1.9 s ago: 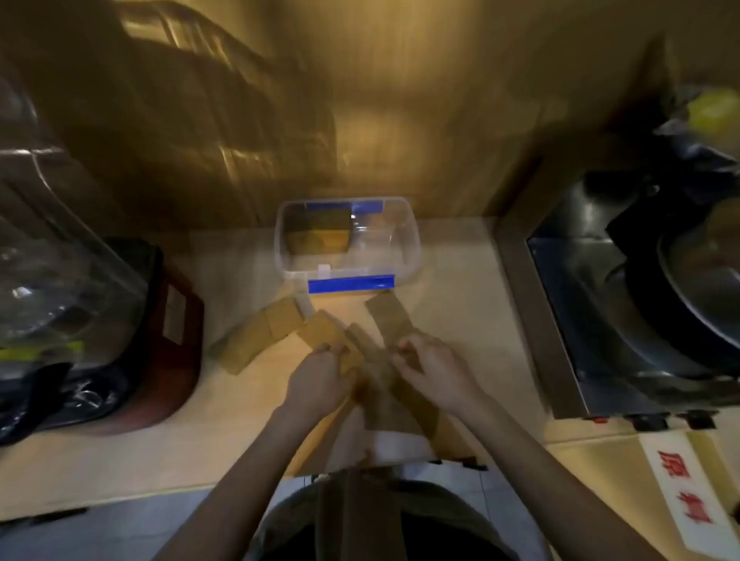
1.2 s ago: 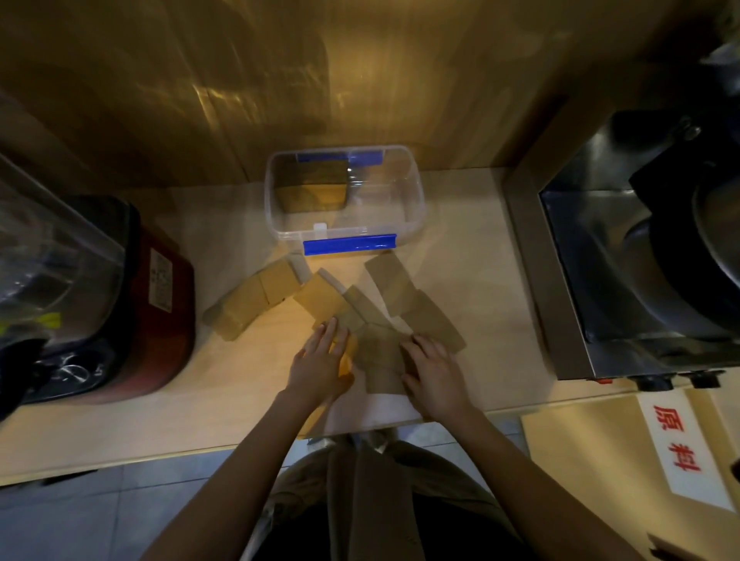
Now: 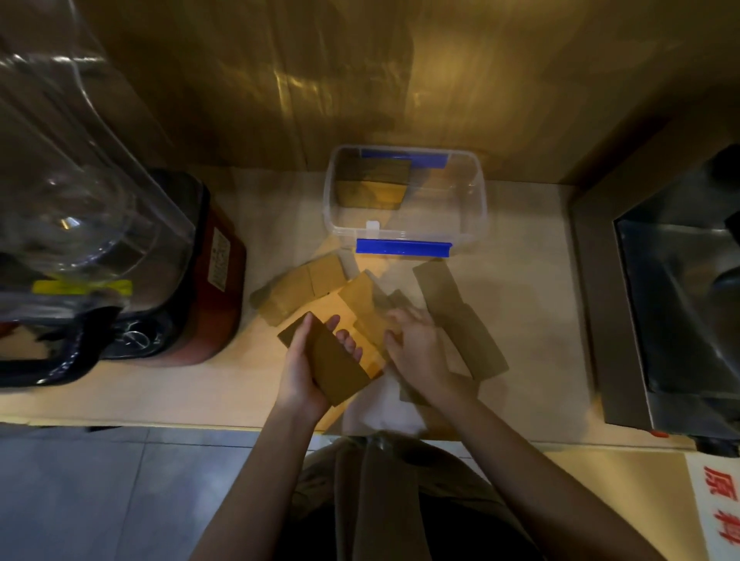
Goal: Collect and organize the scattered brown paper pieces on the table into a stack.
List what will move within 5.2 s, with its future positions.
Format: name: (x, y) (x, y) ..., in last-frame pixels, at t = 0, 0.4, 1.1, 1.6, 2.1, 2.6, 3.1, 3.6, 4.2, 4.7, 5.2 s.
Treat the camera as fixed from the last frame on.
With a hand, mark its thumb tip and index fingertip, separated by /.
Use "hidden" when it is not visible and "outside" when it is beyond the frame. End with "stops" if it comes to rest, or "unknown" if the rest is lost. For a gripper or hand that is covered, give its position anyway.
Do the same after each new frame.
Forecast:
stack of brown paper pieces: (325, 359) (332, 363) (341, 371) (338, 380) (356, 366) (382, 346) (379, 339) (387, 336) (398, 346) (397, 351) (394, 345)
brown paper piece: (364, 300) (364, 300) (386, 322) (383, 327) (377, 319) hidden hidden hidden hidden hidden hidden
brown paper piece: (438, 287) (438, 287) (438, 287) (438, 287) (438, 287) (438, 287) (436, 286) (473, 311) (476, 333) (479, 317) (418, 315)
brown paper piece: (475, 344) (475, 344) (475, 344) (475, 344) (475, 344) (475, 344) (491, 353) (458, 335) (458, 336) (459, 323) hidden
left hand: (318, 313)/(345, 317) (332, 319)/(359, 323) (342, 330)/(365, 333) (338, 338)/(360, 343) (355, 329)/(380, 326) (390, 313)/(401, 318) (387, 307)/(398, 310) (395, 304)/(406, 310) (410, 315)/(421, 322) (406, 316)/(424, 325) (396, 304)/(432, 308)
right hand: (385, 329)/(385, 310) (369, 334)/(390, 297) (389, 354)/(412, 329) (391, 363)/(409, 334) (374, 360)/(397, 323) (413, 339)/(408, 339) (429, 317)/(449, 302) (469, 352)/(491, 319) (463, 369)/(492, 344) (466, 355)/(500, 323) (410, 369)/(431, 319)

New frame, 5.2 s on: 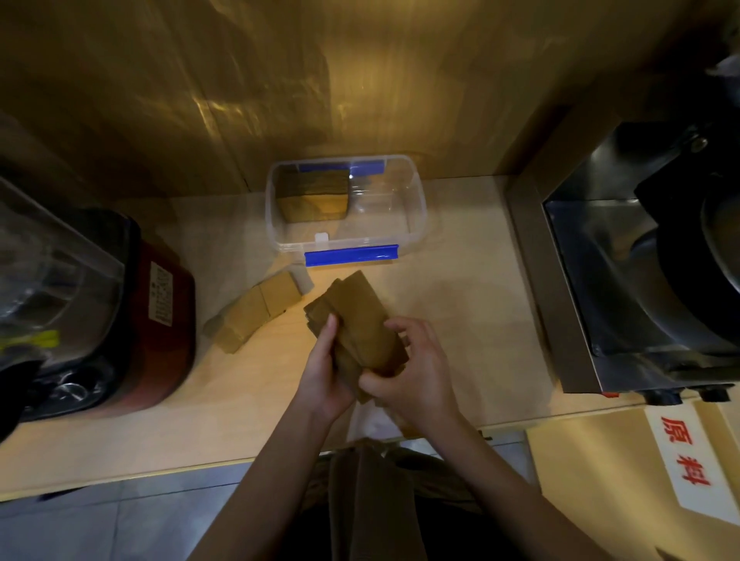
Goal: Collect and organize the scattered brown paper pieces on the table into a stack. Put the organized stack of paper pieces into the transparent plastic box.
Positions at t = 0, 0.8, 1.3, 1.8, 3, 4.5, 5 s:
stack of brown paper pieces: (345, 353) (327, 373) (323, 379) (319, 361) (310, 377) (363, 338) (364, 336)
brown paper piece: (403, 385) (395, 385) (392, 364) hidden hidden hidden hidden
brown paper piece: (364, 323) (364, 323) (364, 323) (364, 323) (353, 304) hidden hidden
left hand: (340, 312)/(378, 310) (324, 334)/(346, 338) (320, 342)/(344, 346) (309, 330)/(345, 331) (302, 345)/(326, 339) (343, 347)/(337, 326) (347, 351)/(328, 319)
right hand: (363, 374)/(381, 321) (420, 405)/(413, 357) (410, 395)/(411, 364) (319, 384)/(334, 350) (359, 337)/(366, 309) (392, 347)/(382, 327) (391, 345)/(384, 327)

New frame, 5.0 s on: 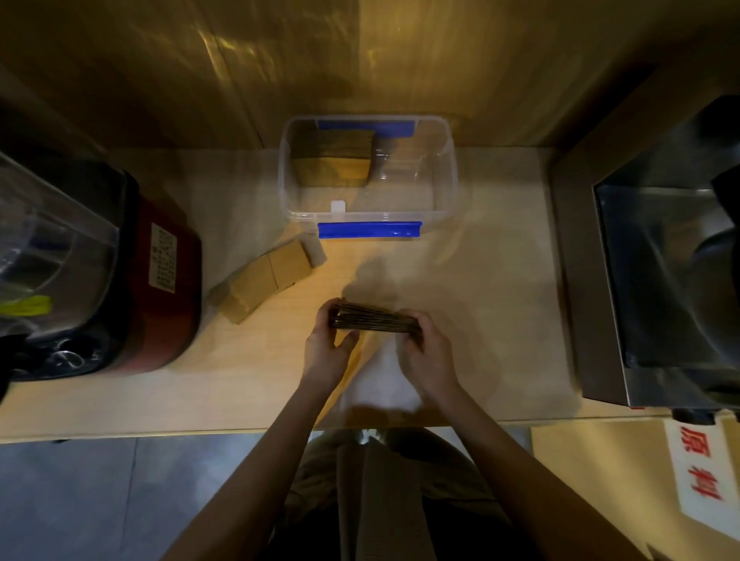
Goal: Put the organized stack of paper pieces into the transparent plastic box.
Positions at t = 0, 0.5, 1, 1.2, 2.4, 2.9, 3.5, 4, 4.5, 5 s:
stack of brown paper pieces: (375, 319) (369, 318) (366, 318) (366, 317) (254, 281) (256, 281) (267, 296) (336, 315) (367, 327) (364, 326)
left hand: (356, 333)/(338, 298) (344, 322)/(328, 297) (337, 325)/(321, 297) (330, 327)/(329, 303) (227, 299)/(228, 306) (235, 295)/(208, 301) (256, 313)/(232, 306) (317, 337)/(294, 303) (353, 355)/(333, 306) (343, 351)/(319, 306)
right hand: (403, 332)/(397, 311) (400, 331)/(403, 300) (398, 327)/(408, 297) (400, 323)/(400, 300) (274, 266)/(282, 272) (264, 271)/(272, 253) (284, 288)/(289, 270) (356, 336)/(366, 291) (375, 343)/(409, 295) (383, 339)/(403, 296)

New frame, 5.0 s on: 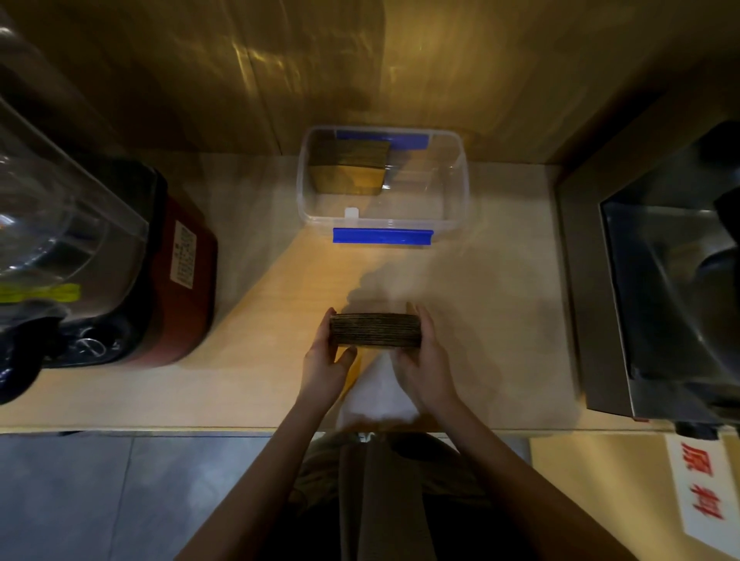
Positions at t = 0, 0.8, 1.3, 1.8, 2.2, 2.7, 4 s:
stack of brown paper pieces: (375, 330) (378, 330) (378, 320) (371, 228) (357, 180) (351, 186) (353, 176)
left hand: (353, 353)/(331, 308) (353, 348)/(338, 308) (349, 337)/(345, 310) (333, 246)/(329, 218) (327, 192)/(329, 157) (324, 192)/(322, 166) (335, 180)/(320, 136)
right hand: (392, 343)/(414, 301) (406, 347)/(409, 316) (404, 339)/(405, 308) (403, 250)/(405, 216) (382, 199)/(385, 172) (373, 199)/(373, 184) (414, 135)/(398, 146)

